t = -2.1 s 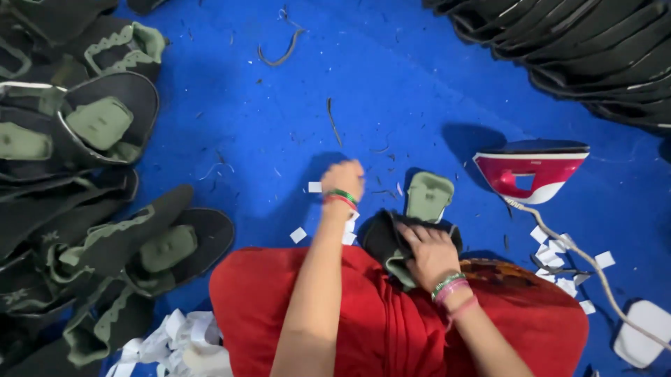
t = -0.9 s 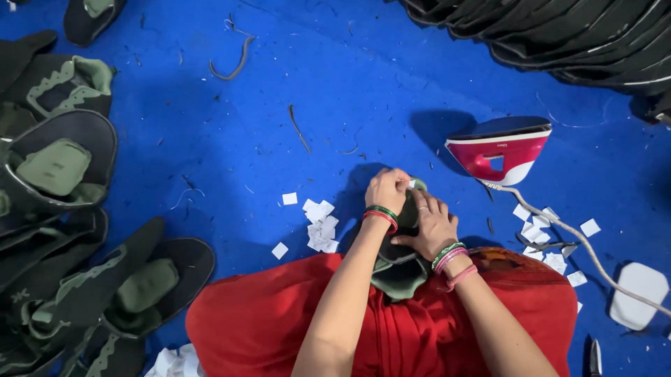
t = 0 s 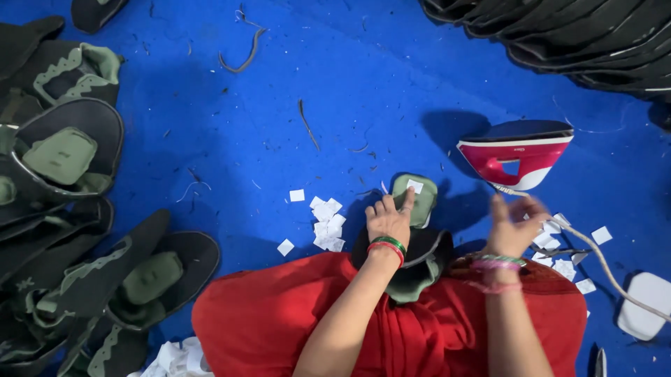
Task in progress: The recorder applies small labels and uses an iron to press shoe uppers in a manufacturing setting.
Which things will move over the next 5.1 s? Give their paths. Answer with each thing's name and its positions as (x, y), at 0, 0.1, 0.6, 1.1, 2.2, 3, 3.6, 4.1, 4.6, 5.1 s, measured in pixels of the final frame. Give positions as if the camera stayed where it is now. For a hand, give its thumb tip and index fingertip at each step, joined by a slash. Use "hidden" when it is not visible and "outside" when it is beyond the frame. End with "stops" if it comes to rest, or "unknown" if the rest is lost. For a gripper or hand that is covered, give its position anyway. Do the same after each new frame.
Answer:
pink and white iron: (514, 155) (517, 156) (458, 186) (443, 189) (417, 179) (498, 158) (503, 171) stops
black shoe upper with green tongue: (105, 268) (105, 268) (105, 268) (105, 268) (105, 268) (105, 268) (105, 268) (105, 268) (44, 220) (427, 178)
left hand: (397, 215)/(409, 188) (398, 216)/(411, 188) (406, 210)/(415, 187) (441, 257)/(430, 223) (441, 258)/(414, 205) (437, 241)/(416, 209) (429, 250)/(415, 226) (237, 172)/(200, 140) (61, 218)/(41, 207) (355, 244)/(328, 210)
right hand: (493, 198)/(522, 197) (505, 178)/(532, 172) (427, 192)/(454, 164) (417, 191)/(444, 163) (407, 173)/(431, 149) (499, 171)/(517, 170) (425, 192)/(425, 183) (454, 277)/(448, 265) unknown

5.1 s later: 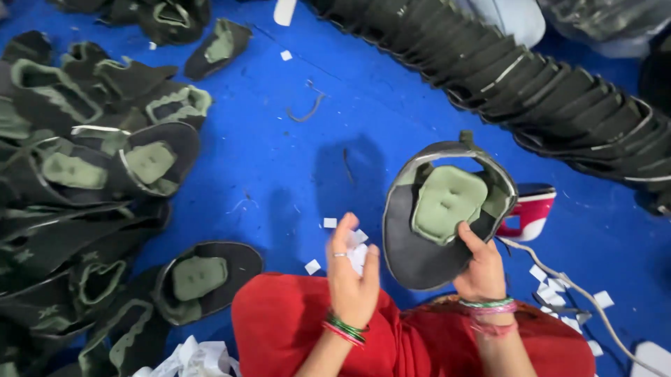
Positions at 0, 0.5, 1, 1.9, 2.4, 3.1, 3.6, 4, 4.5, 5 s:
pink and white iron: (529, 212) (529, 212) (529, 212) (529, 212) (529, 212) (461, 233) (449, 229) (458, 230) (443, 222) (487, 198)
black shoe upper with green tongue: (446, 215) (417, 277) (392, 269) (396, 270) (401, 271) (400, 272) (404, 277) (406, 278) (401, 274) (399, 266)
left hand: (386, 253)/(366, 223) (434, 263)/(416, 260) (424, 272)/(412, 247) (437, 278)/(428, 245) (440, 274)/(431, 242) (452, 288)/(431, 254) (450, 313)/(434, 265) (448, 310)/(434, 265) (445, 301)/(431, 257) (447, 288)/(430, 239)
right hand: (468, 222)/(460, 206) (504, 271)/(496, 266) (523, 284)/(527, 278) (440, 242)/(440, 237) (508, 251)/(529, 254) (441, 238)/(469, 230) (437, 236)/(463, 229) (440, 235)/(465, 222) (430, 226)/(457, 213) (492, 212)/(509, 210)

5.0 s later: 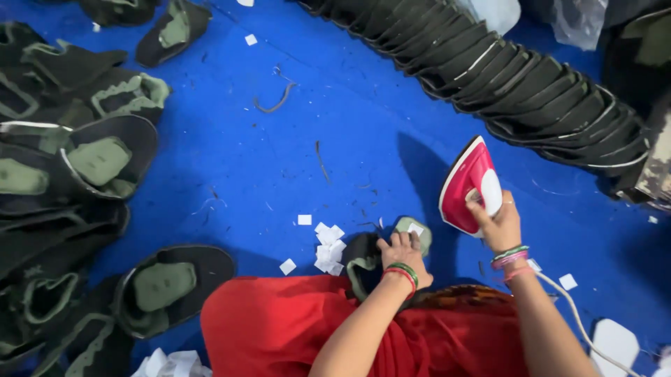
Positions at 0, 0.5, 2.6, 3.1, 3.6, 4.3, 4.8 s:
pink and white iron: (471, 188) (470, 189) hidden hidden (500, 212) stops
black shoe upper with green tongue: hidden hidden hidden (183, 271) (184, 270) (432, 221) (404, 256)
black shoe upper with green tongue: hidden hidden (25, 275) (98, 317) stops
left hand: (429, 279)/(410, 231) (423, 278)/(408, 233) (86, 329)/(41, 284) outside/(93, 349) (216, 283)/(195, 240) (404, 185)/(406, 162) (416, 224)/(403, 228)
right hand: (471, 201)/(487, 197) (468, 198)/(497, 188) unknown

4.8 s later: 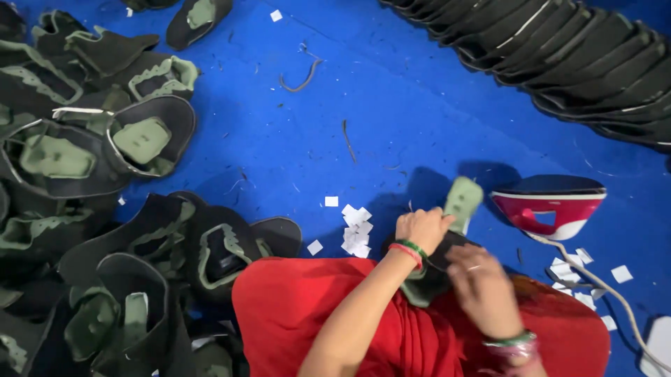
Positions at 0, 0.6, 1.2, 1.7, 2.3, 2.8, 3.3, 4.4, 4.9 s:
pink and white iron: (548, 207) (548, 207) (548, 207) (548, 207) (548, 207) (559, 206) (495, 199) (499, 211) (468, 195)
black shoe upper with green tongue: (435, 251) (422, 248) (432, 257) (434, 258) (432, 258) (436, 260) (431, 255) (430, 261) (430, 255)
left hand: (451, 217)/(437, 219) (369, 195)/(366, 195) (444, 201)/(453, 202) (449, 200)/(456, 199) (437, 252)/(445, 207) (427, 234)/(445, 208) (436, 220)/(447, 201) (466, 285)/(459, 246) (465, 282)/(458, 242)
right hand: (463, 266)/(462, 248) (421, 263)/(412, 242) (431, 253)/(455, 219) (431, 256)/(452, 213) (436, 257)/(453, 211) (542, 233)/(571, 230) (467, 208)/(497, 191) (466, 217)/(488, 198) (449, 192)/(477, 175)

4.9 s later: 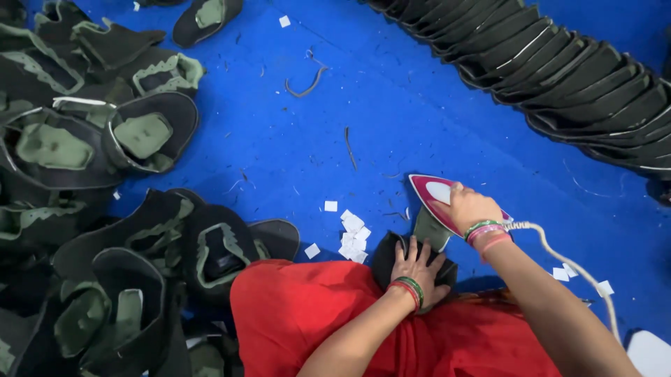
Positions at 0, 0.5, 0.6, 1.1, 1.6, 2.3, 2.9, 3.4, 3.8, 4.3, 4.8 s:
pink and white iron: (453, 204) (456, 199) (455, 196) (520, 216) (521, 217) (519, 211) stops
black shoe upper with green tongue: (416, 262) (422, 266) (421, 267) (397, 208) hidden hidden hidden hidden hidden hidden hidden
black shoe upper with green tongue: (134, 227) (134, 227) (134, 227) (134, 227) (127, 252) (489, 233) (430, 252) (406, 239) (413, 266) (419, 274) (420, 273)
left hand: (448, 288)/(442, 250) (458, 275)/(442, 229) (459, 275)/(443, 224) (392, 179)/(388, 177) (153, 219)/(150, 215) (457, 223)/(458, 206) (433, 222)/(425, 219) (343, 218)/(351, 214) (355, 219)/(349, 211) (438, 220)/(439, 219) (431, 228)/(440, 220)
right hand: (435, 201)/(460, 188) (442, 195)/(465, 183) (440, 187)/(466, 176) (523, 228)/(532, 230) (528, 230)/(539, 218) (498, 261)/(488, 241) (445, 295)/(441, 256) (403, 261)/(405, 225) (410, 279)/(404, 259) (422, 279)/(452, 235) (423, 281)/(448, 229)

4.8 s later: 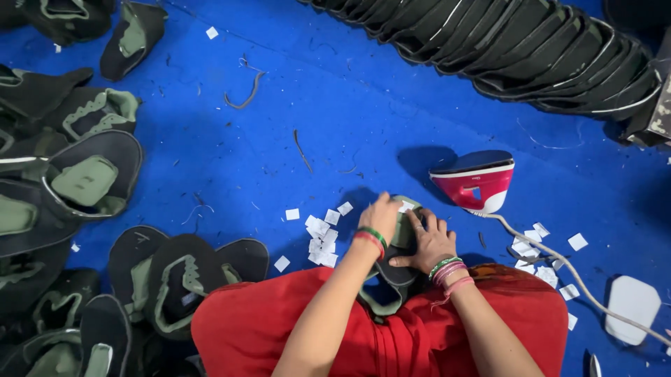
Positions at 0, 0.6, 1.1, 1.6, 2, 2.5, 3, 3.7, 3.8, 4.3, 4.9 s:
pink and white iron: (474, 182) (477, 181) (443, 203) (435, 210) (445, 208) (427, 200) (463, 168) (485, 191) (482, 183) (468, 173) (468, 173)
black shoe upper with green tongue: (183, 285) (183, 285) (183, 285) (183, 285) (183, 285) (183, 285) (183, 285) (183, 285) (198, 289) (124, 239) (380, 216)
left hand: (393, 213)/(402, 203) (391, 231)/(404, 207) (404, 233)/(404, 214) (424, 296)/(423, 252) (428, 282)/(427, 249) (430, 281)/(429, 242) (413, 264)/(410, 239) (206, 249)/(170, 236) (215, 270)/(175, 257) (171, 214)/(139, 196) (364, 234)/(348, 199)
right hand: (391, 268)/(410, 211) (475, 200)/(492, 194) (410, 213)/(439, 203) (404, 212)/(432, 192) (417, 216)/(440, 196) (407, 203)/(431, 187) (465, 164)/(483, 169) (483, 199)/(487, 196) (475, 199)/(486, 196) (416, 235)/(409, 233) (439, 212)/(410, 207)

